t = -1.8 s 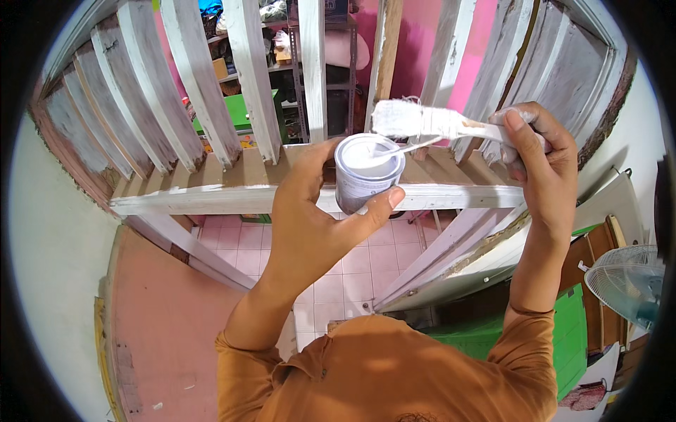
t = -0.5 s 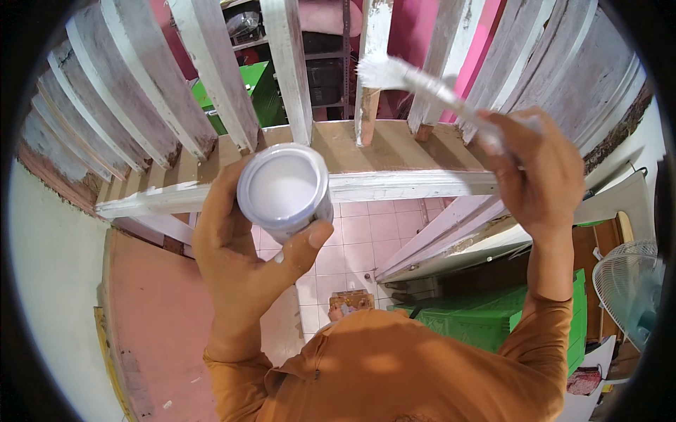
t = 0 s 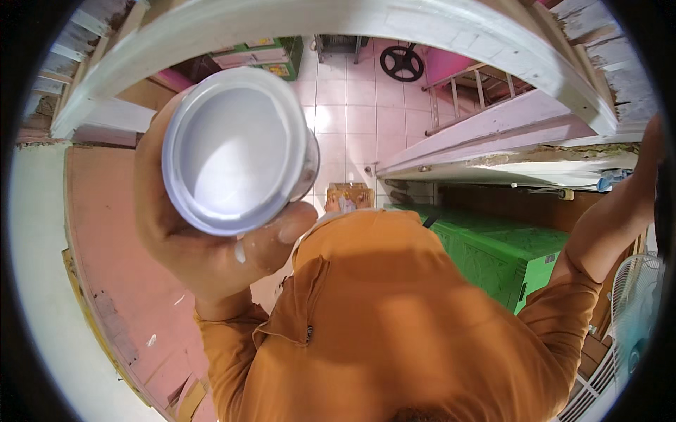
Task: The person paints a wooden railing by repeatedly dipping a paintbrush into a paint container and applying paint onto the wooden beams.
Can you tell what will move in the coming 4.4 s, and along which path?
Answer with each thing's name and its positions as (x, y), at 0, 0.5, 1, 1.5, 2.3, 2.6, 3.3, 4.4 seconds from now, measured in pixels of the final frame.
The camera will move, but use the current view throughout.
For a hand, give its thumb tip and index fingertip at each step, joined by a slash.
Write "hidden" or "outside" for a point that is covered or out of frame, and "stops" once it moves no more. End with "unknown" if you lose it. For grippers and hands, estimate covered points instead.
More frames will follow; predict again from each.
small can of white paint: (239, 151) (241, 181) (280, 168) (282, 170) (301, 159) (295, 154) (298, 149) (303, 149)
paintbrush covered in white paint: hidden outside (563, 9) outside hidden hidden hidden hidden
left hand: (317, 210)/(198, 92) (282, 213)/(207, 141) (314, 194)/(259, 136) (315, 198)/(266, 140) (330, 189)/(288, 133) (324, 182)/(284, 129) (326, 174)/(286, 124) (328, 174)/(290, 119)

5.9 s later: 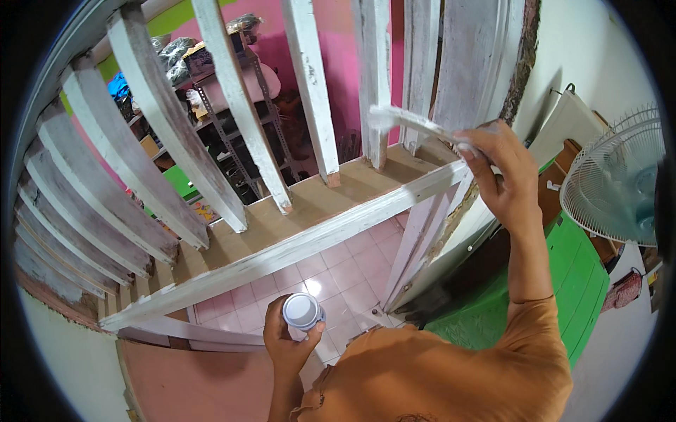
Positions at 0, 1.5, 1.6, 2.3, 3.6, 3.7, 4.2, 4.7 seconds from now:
small can of white paint: (303, 313) (313, 305) (313, 302) (299, 314) (239, 366) (239, 367) (228, 380) (198, 386)
paintbrush covered in white paint: (428, 128) (446, 124) (461, 106) (361, 234) (226, 350) (222, 354) (205, 371) (174, 360)
left hand: (321, 324)/(292, 298) (331, 318)/(304, 290) (330, 316)/(304, 288) (318, 322)/(285, 301) (262, 364)/(221, 360) (261, 366)/(221, 361) (249, 375)/(209, 377) (216, 381)/(182, 382)
right hand: (459, 156)/(455, 140) (468, 150)/(470, 134) (488, 133)/(487, 122) (413, 239)/(402, 220) (228, 337)/(220, 330) (220, 342)/(214, 335) (198, 354)/(190, 350) (157, 335)/(164, 332)

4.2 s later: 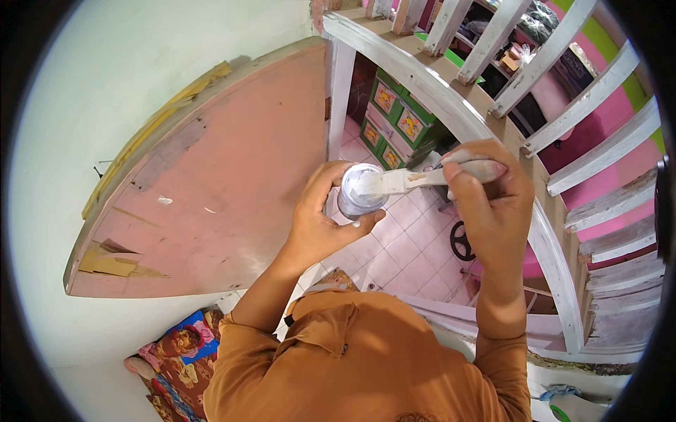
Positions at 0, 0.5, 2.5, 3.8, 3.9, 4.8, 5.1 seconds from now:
small can of white paint: (361, 192) (339, 154) outside (252, 73) (257, 79) (264, 140) (265, 147)
paintbrush covered in white paint: (423, 179) (405, 128) hidden hidden hidden hidden hidden
left hand: (375, 215)/(359, 168) (357, 178)/(337, 133) outside (273, 83)/(248, 55) (280, 93)/(255, 60) (290, 159)/(260, 116) (288, 167)/(258, 125)
right hand: (451, 171)/(453, 160) (450, 109)/(446, 115) unknown

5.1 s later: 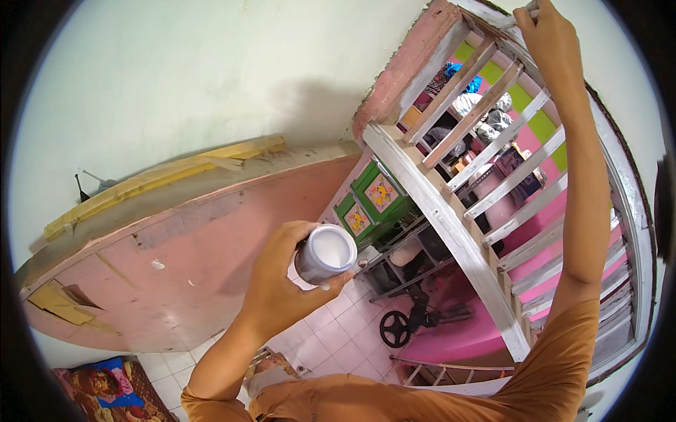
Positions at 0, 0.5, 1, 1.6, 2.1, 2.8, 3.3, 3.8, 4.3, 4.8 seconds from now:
small can of white paint: (325, 254) (329, 261) (325, 264) (321, 268) (330, 270) (334, 274) (334, 275) (332, 275) (326, 266) (334, 254)
paintbrush covered in white paint: (511, 20) (522, 23) (518, 12) hidden hidden (513, 31) (508, 46) (501, 63) (491, 85) (403, 213)
left hand: (343, 278)/(326, 231) (346, 282)/(330, 238) (342, 286)/(325, 243) (338, 290)/(320, 247) (348, 292)/(332, 249) (348, 295)/(333, 255) (346, 296)/(332, 256) (347, 295)/(331, 258) (344, 285)/(326, 247) (347, 272)/(334, 233)
right hand: (524, 5)/(533, 13) (538, 9)/(547, 20) (539, 14)/(544, 18) (483, 5)/(482, 3) (539, 21)/(539, 25) (529, 30)/(526, 30) (538, 23)/(541, 31) (558, 35)/(559, 41) (532, 81)/(526, 85) (423, 193)/(419, 197)

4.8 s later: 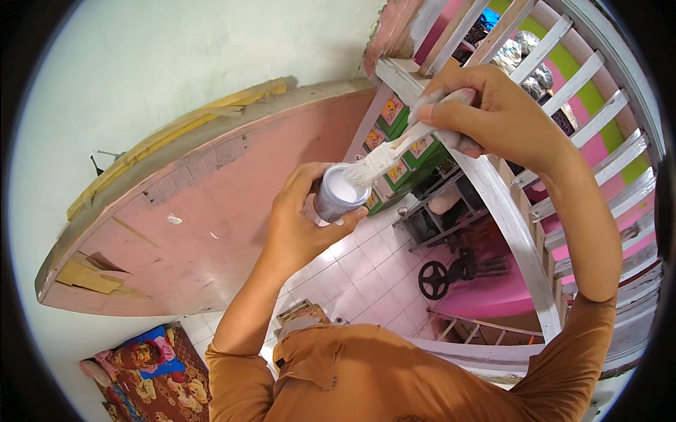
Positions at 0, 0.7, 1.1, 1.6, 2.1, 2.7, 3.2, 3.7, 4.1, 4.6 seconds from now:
small can of white paint: (342, 192) (352, 161) (369, 102) (388, 44) (408, 10) (384, 40) (352, 114) (326, 166) (324, 185) (318, 196)
paintbrush covered in white paint: (407, 139) (418, 115) (441, 65) (456, 34) outside outside outside (417, 22) outside outside
left hand: (358, 212)/(341, 170) (375, 182)/(352, 139) (396, 122)/(369, 82) (412, 57)/(377, 35) (435, 24)/(399, 9) (411, 55)/(377, 36) (377, 133)/(351, 95) (348, 184)/(321, 148) (345, 203)/(318, 168) (336, 215)/(312, 178)
right hand: (424, 113)/(426, 123) (437, 91)/(436, 99) (475, 45)/(472, 63) (494, 28)/(485, 37) (501, 1)/(492, 8) outside outside (428, 16)/(432, 17) outside outside

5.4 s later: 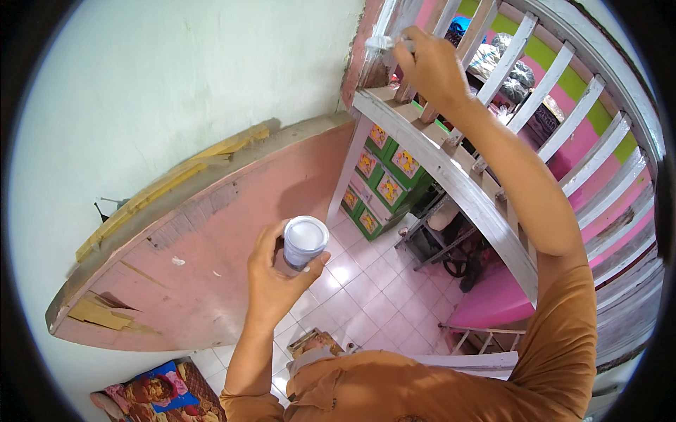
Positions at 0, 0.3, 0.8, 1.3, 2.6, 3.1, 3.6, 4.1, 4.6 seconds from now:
paintbrush covered in white paint: (388, 44) (378, 68) (387, 43) (399, 20) (416, 13) outside outside outside outside
right hand: (394, 48)/(397, 43) (387, 63)/(388, 56) (395, 51)/(402, 53) (410, 25)/(415, 25) (427, 16)/(430, 11) (438, 2)/outside (433, 5)/(435, 10) outside outside

